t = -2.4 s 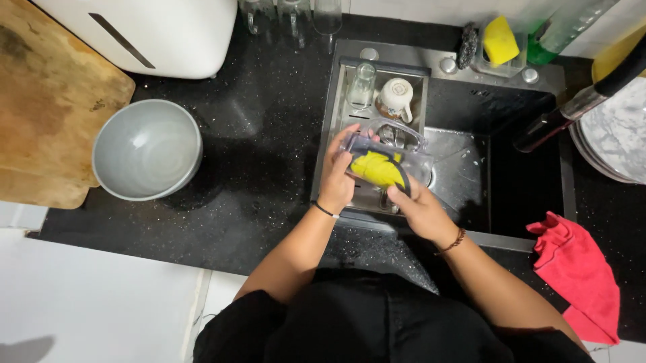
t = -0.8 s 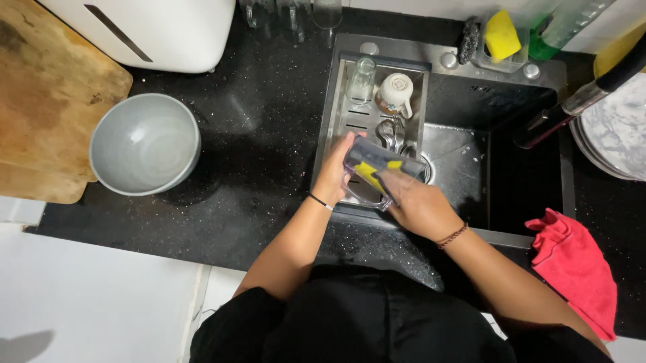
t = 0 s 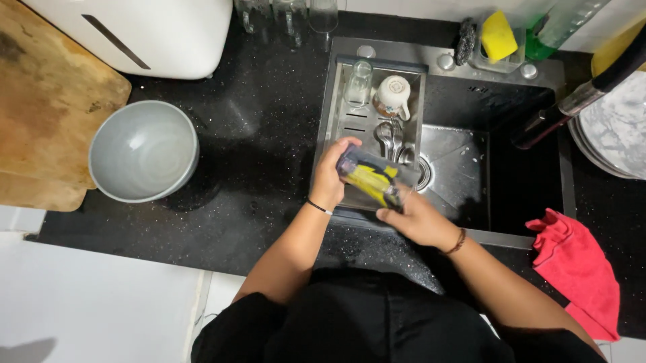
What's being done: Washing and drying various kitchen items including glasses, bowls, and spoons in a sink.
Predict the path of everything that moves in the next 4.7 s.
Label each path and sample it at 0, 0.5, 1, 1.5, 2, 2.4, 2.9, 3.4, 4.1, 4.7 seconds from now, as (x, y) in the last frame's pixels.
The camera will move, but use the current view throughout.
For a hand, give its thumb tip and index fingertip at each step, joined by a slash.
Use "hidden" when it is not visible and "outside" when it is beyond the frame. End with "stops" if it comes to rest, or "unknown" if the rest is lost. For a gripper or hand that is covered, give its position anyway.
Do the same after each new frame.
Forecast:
clear plastic jug with handle: (376, 177) (388, 168) (369, 155) (367, 140) (364, 147) (361, 146) (369, 150) (371, 154) (372, 165) (364, 162)
yellow and grey cloth: (373, 180) (399, 175) (455, 136) (385, 215) (373, 203) (373, 192) (385, 177) (391, 178) (390, 189) (393, 179)
left hand: (343, 142)/(356, 143) (347, 147)/(364, 153) (341, 142)/(353, 139) (338, 139)/(349, 133) (351, 150)/(354, 142) (343, 149)/(351, 142) (331, 142)/(336, 163) (337, 140)/(360, 146) (384, 196)/(373, 138) (368, 183)/(375, 147)
right hand: (377, 215)/(371, 187) (407, 191)/(410, 172) (495, 130)/(503, 118) (392, 184)/(400, 165) (369, 148)/(370, 133) (380, 146)/(399, 115) (400, 141)/(429, 109) (403, 154)/(424, 124) (397, 147)/(399, 145) (403, 127)/(397, 127)

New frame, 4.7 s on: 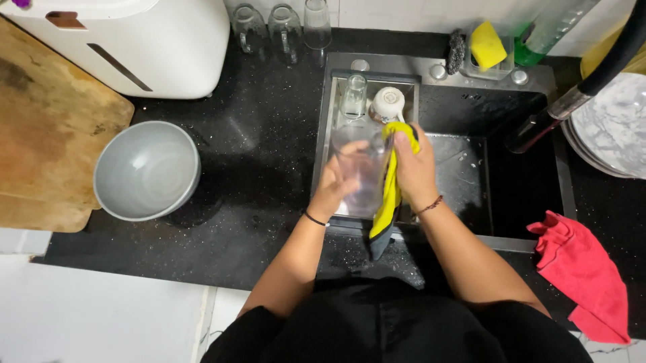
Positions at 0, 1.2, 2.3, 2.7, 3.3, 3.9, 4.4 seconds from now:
clear plastic jug with handle: (359, 169) (309, 144) (274, 186) (211, 191) (262, 196) (248, 194) (274, 190)
yellow and grey cloth: (390, 185) (343, 199) (324, 191) (317, 232) (247, 203) (279, 191) (259, 184)
left hand: (364, 190)/(369, 154) (296, 151)/(320, 144) (298, 213)/(276, 166) (224, 225)/(193, 163) (257, 218)/(244, 170) (232, 201)/(234, 157) (254, 154)/(262, 153)
right hand: (396, 134)/(390, 134) (345, 200)/(348, 193) (311, 181)/(325, 160) (343, 196)/(332, 187) (246, 260)/(258, 197) (287, 215)/(282, 204) (260, 228)/(260, 189)

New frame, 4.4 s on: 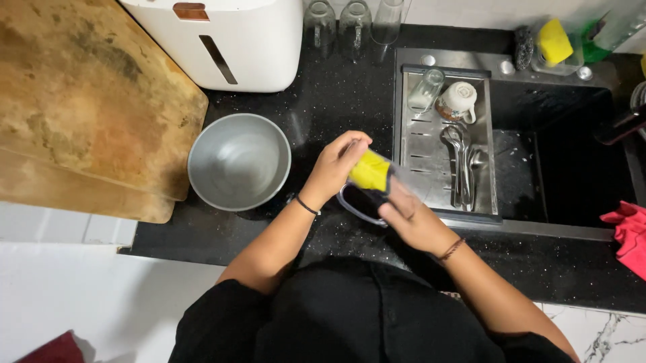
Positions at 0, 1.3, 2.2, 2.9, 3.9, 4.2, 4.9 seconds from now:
clear plastic jug with handle: (380, 182) (373, 171) (388, 163) (384, 155) (389, 167) (402, 197) (365, 63)
yellow and grey cloth: (371, 174) (450, 189) (426, 176) (400, 164) (414, 179) (420, 200) (368, 212)
left hand: (363, 146)/(367, 145) (363, 162)/(349, 136) (388, 175)/(367, 136) (371, 171)/(379, 160) (375, 181)/(363, 184) (374, 188)/(383, 176) (346, 68)/(339, 55)
right hand: (374, 218)/(371, 180) (464, 181)/(467, 154) (412, 185)/(425, 160) (380, 189)/(416, 149) (397, 204)/(417, 176) (429, 173)/(405, 166) (379, 202)/(364, 193)

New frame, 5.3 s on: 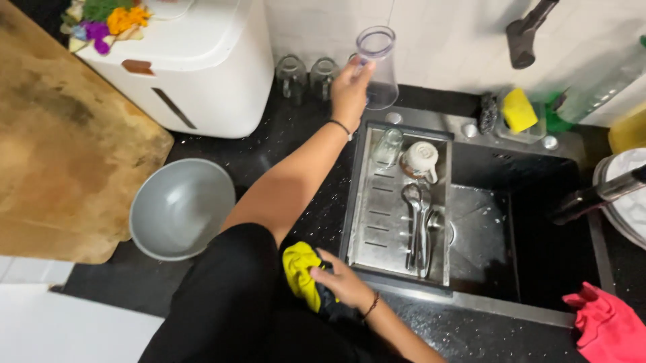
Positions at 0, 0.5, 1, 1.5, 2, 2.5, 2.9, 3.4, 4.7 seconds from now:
clear plastic jug with handle: (376, 69) (401, 66) (321, 89) (287, 98) (286, 98) (284, 92) stops
yellow and grey cloth: (307, 274) (323, 264) (306, 271) (304, 270) (305, 270) (303, 272) (302, 268) (304, 264) (505, 350)
small clear drinking glass: (387, 148) (387, 148) (387, 148) (387, 148) (387, 148) (387, 148) (383, 143) (380, 129) (443, 270)
left hand: (372, 66)/(366, 59) (405, 58)/(393, 58) (321, 90)/(316, 99) (287, 97)/(281, 109) (285, 103)/(277, 105) (382, 155)/(369, 114) (393, 157)/(391, 122) (389, 145)/(382, 113) (462, 302)/(454, 271)
right hand: (313, 269)/(309, 251) (312, 274)/(301, 248) (308, 276)/(299, 259) (309, 276)/(300, 257) (309, 276)/(300, 258) (304, 274)/(296, 256) (303, 278)/(297, 265) (307, 270)/(299, 255) (528, 331)/(538, 316)

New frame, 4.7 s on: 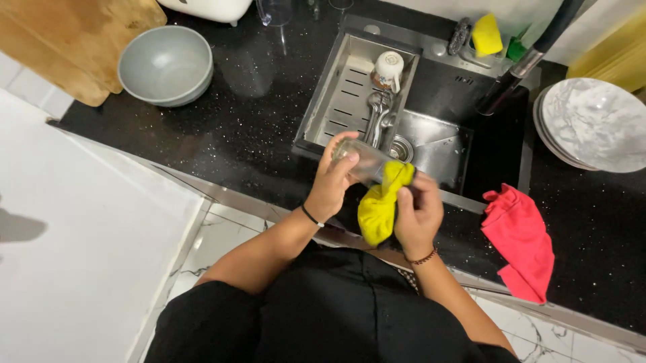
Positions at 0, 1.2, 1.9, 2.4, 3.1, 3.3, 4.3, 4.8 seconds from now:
yellow and grey cloth: (382, 204) (375, 157) (374, 162) (387, 149) (376, 143) (361, 140) (375, 145) (377, 140)
small clear drinking glass: (363, 161) (375, 128) (369, 133) (369, 134) (369, 122) (360, 133) (369, 124) (372, 128)
left hand: (353, 157)/(356, 136) (372, 124)/(371, 109) (358, 115)/(363, 111) (350, 113)/(356, 116) (360, 115)/(364, 102) (351, 112)/(356, 111) (349, 110)/(356, 106) (354, 112)/(359, 112)
right hand: (402, 190)/(412, 178) (379, 162)/(372, 124) (369, 159)/(364, 133) (397, 147)/(409, 139) (371, 154)/(372, 137) (358, 158)/(364, 132) (371, 155)/(372, 131) (371, 152)/(373, 132)

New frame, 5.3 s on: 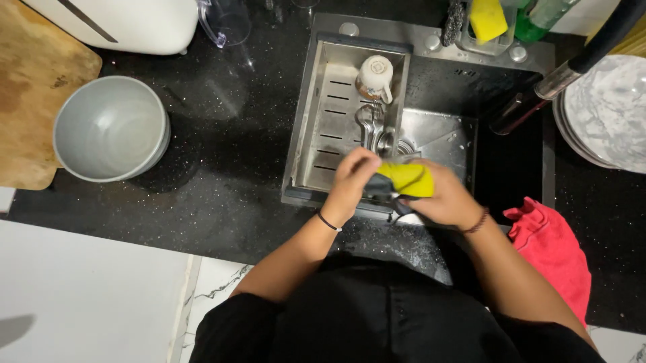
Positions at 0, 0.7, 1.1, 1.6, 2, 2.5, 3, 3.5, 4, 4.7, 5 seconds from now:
yellow and grey cloth: (402, 182) (443, 132) (367, 208) (387, 182) (380, 181) (385, 185) (384, 186) (375, 189) stops
small clear drinking glass: (392, 177) (373, 166) (361, 158) (367, 165) (365, 160) (368, 165) (368, 167) (363, 163) (367, 165) stops
left hand: (368, 159)/(369, 159) (365, 144)/(375, 129) (338, 140)/(347, 124) (352, 149)/(366, 133) (352, 148)/(367, 130) (351, 146)/(380, 137) (347, 145)/(373, 145) (343, 143)/(376, 144) (344, 142)/(378, 147) (350, 144)/(377, 147) (364, 152)/(374, 151)
right hand: (401, 199)/(399, 172) (475, 137)/(472, 130) (371, 199)/(377, 177) (393, 144)/(396, 132) (364, 175)/(375, 136) (373, 174)/(384, 146) (371, 177)/(388, 146) (362, 180)/(373, 149) (365, 179)/(376, 150) (364, 186)/(370, 153) (365, 182)/(372, 156)

